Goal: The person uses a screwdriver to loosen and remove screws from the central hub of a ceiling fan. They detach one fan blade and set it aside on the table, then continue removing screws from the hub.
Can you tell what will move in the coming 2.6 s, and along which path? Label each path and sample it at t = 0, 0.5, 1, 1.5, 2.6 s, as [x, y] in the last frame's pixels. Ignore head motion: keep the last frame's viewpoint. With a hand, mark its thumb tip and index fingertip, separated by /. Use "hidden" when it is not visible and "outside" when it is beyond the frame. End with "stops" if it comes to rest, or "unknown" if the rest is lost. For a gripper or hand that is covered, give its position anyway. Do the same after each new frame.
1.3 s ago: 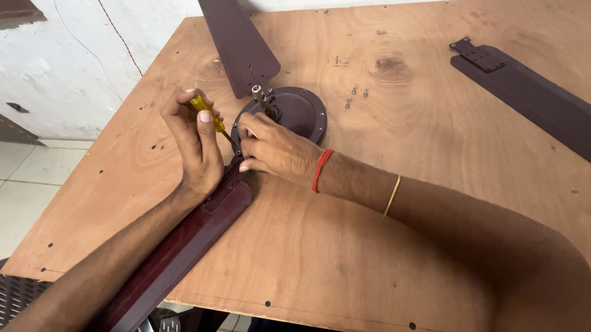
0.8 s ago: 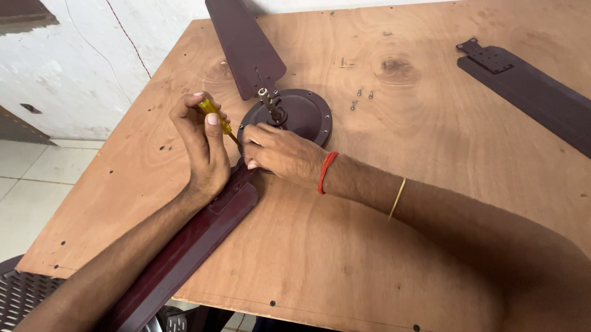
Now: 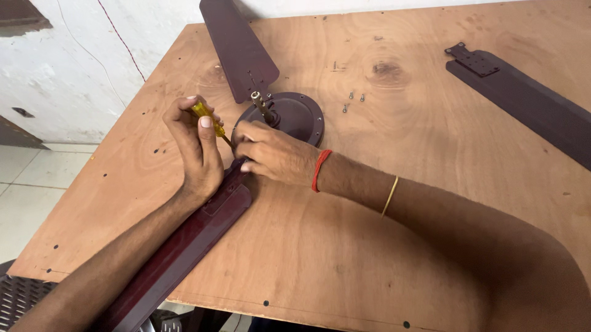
small metal screw: hidden hidden [358, 85] [357, 101] [356, 105]
right hand: [242, 174]/[243, 160] [236, 152]/[233, 148] [360, 81]/[353, 77] [360, 95]/[352, 84] [224, 132]/[220, 121]

